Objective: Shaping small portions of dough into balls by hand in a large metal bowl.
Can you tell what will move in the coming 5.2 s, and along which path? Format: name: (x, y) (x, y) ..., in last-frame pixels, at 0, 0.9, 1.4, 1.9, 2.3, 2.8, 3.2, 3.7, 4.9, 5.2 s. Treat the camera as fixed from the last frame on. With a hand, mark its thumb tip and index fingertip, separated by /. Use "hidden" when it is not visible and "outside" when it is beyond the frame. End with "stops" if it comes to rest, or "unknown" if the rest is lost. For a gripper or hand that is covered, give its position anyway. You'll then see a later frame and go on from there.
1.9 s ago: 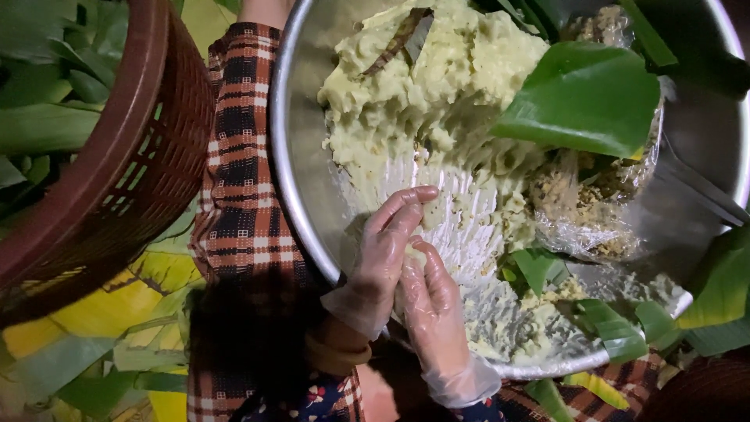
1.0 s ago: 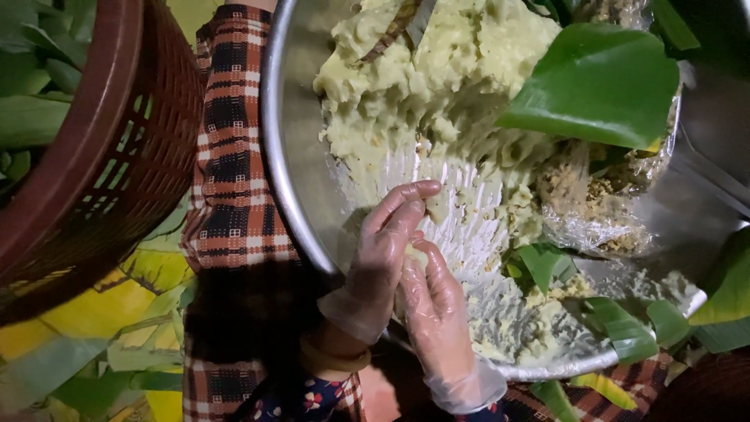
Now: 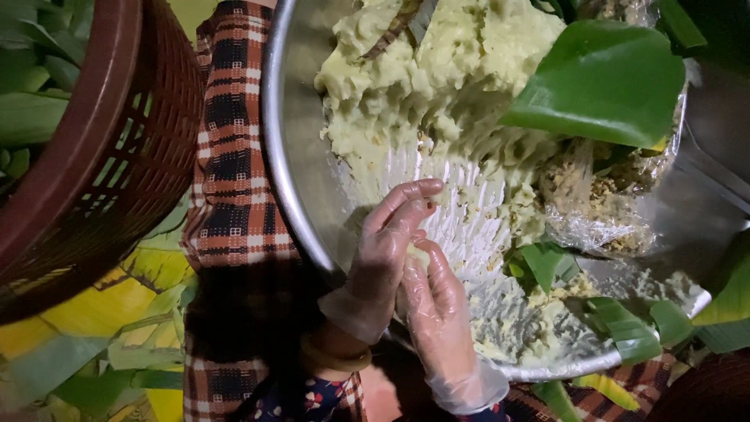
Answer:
left hand: (419, 212)/(442, 194) (419, 210)/(443, 196) (413, 218)/(425, 228) (422, 209)/(449, 212) (418, 214)/(440, 216) (421, 214)/(437, 219) (423, 213)/(443, 216) stops
right hand: (405, 269)/(397, 241) (406, 270)/(397, 248) (407, 270)/(395, 243) (409, 270)/(395, 244) (408, 269)/(392, 252) stops

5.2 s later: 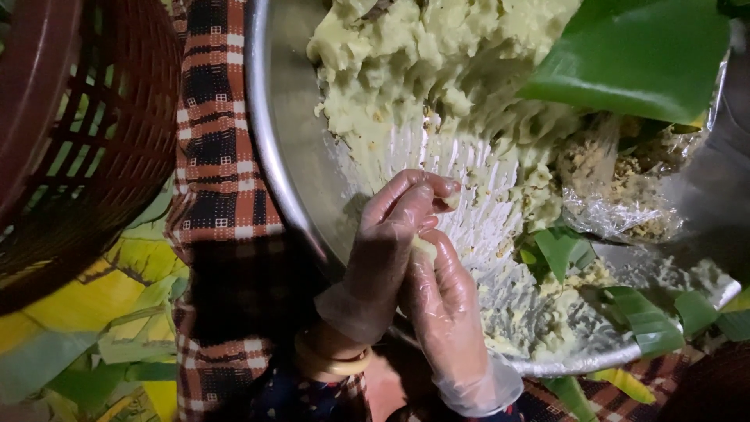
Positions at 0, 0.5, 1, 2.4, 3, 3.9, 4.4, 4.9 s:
left hand: (426, 202)/(450, 199) (430, 202)/(452, 200) (428, 201)/(451, 200) (440, 214)/(466, 217) (436, 212)/(458, 214) (433, 206)/(457, 209) stops
right hand: (408, 258)/(387, 243) (412, 257)/(390, 236) (412, 258)/(388, 240) (425, 257)/(396, 250) (419, 258)/(396, 237) (416, 252)/(391, 241) (422, 252)/(393, 248) (422, 252)/(391, 251)

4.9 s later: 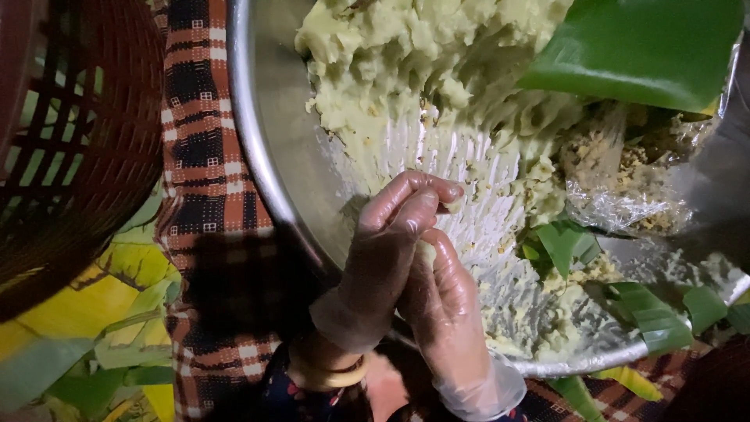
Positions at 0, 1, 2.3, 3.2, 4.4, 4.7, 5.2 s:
right hand: (417, 255)/(385, 254) (407, 263)/(386, 245) (398, 277)/(387, 240) (404, 274)/(391, 247) (405, 270)/(389, 240) (408, 264)/(388, 249) (389, 293)/(398, 227)

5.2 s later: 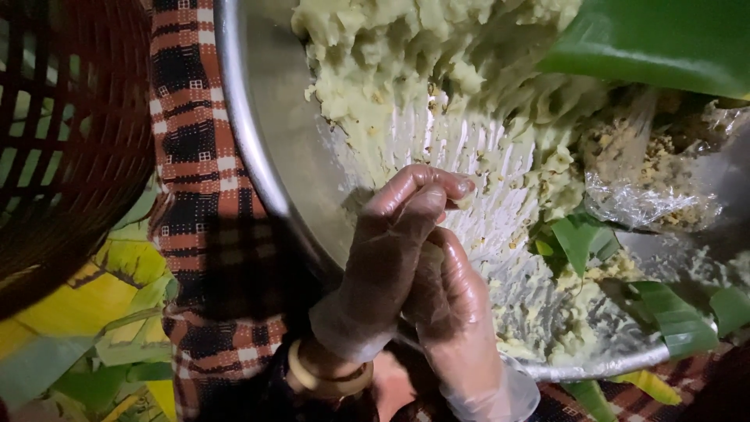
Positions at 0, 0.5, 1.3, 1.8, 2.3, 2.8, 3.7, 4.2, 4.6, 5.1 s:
left hand: (434, 203)/(463, 201) (432, 201)/(460, 201) (440, 199)/(462, 202) (445, 202)/(465, 200) (446, 196)/(466, 200) (443, 197)/(464, 197) (444, 192)/(473, 189) (443, 196)/(469, 194) (453, 198)/(476, 190) (448, 198)/(474, 191)
right hand: (394, 291)/(403, 222) (397, 288)/(398, 229) (405, 296)/(402, 246) (406, 302)/(406, 239) (403, 296)/(404, 240) (401, 296)/(403, 249) (408, 294)/(401, 251) (406, 289)/(401, 255) (411, 285)/(403, 256) (412, 290)/(405, 249)

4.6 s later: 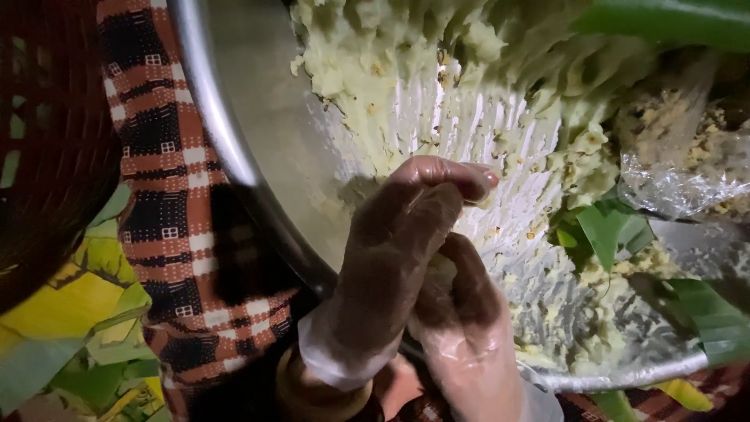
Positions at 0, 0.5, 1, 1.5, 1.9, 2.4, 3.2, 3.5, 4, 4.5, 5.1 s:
small portion of pale green dough: (442, 270) (441, 270) (439, 269) (441, 269) (434, 268) (429, 254) (430, 252) (435, 258) (431, 260) (389, 243) (413, 267)
left hand: (459, 201)/(487, 191) (453, 200)/(484, 192) (451, 200)/(482, 191) (456, 200)/(485, 198) (442, 205)/(471, 200) (438, 203)/(471, 190) (438, 199)/(473, 187) (440, 199)/(471, 191) (422, 195)/(462, 186) (380, 357)/(390, 181) (350, 362)/(448, 200)
right hand: (410, 296)/(402, 262) (411, 302)/(404, 254) (410, 311)/(400, 253) (412, 304)/(401, 273) (404, 300)/(401, 247) (407, 265)/(387, 259) (407, 277)/(387, 221) (430, 246)/(396, 276) (445, 252)/(427, 205) (396, 212)/(389, 209) (423, 242)/(426, 202)

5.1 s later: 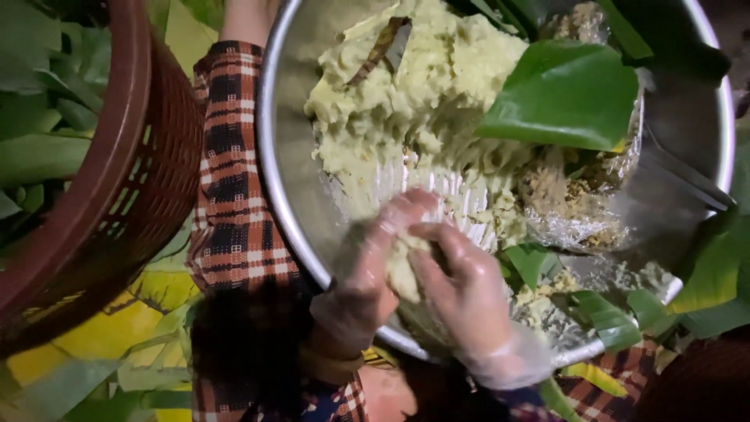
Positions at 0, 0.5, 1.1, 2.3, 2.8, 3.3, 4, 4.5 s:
small portion of pale green dough: (404, 263) (403, 237) (402, 237) (391, 233) stops
left hand: (379, 285)/(419, 213) (418, 235)/(421, 186) (408, 220)/(414, 189) (393, 214)/(394, 195) (404, 234)/(421, 228) (401, 226)/(418, 219) (405, 230)/(423, 235) (405, 231)/(423, 230)
right hand: (409, 260)/(410, 235) (406, 234)/(404, 220) (411, 262)/(402, 242) (409, 248)/(397, 216) stops

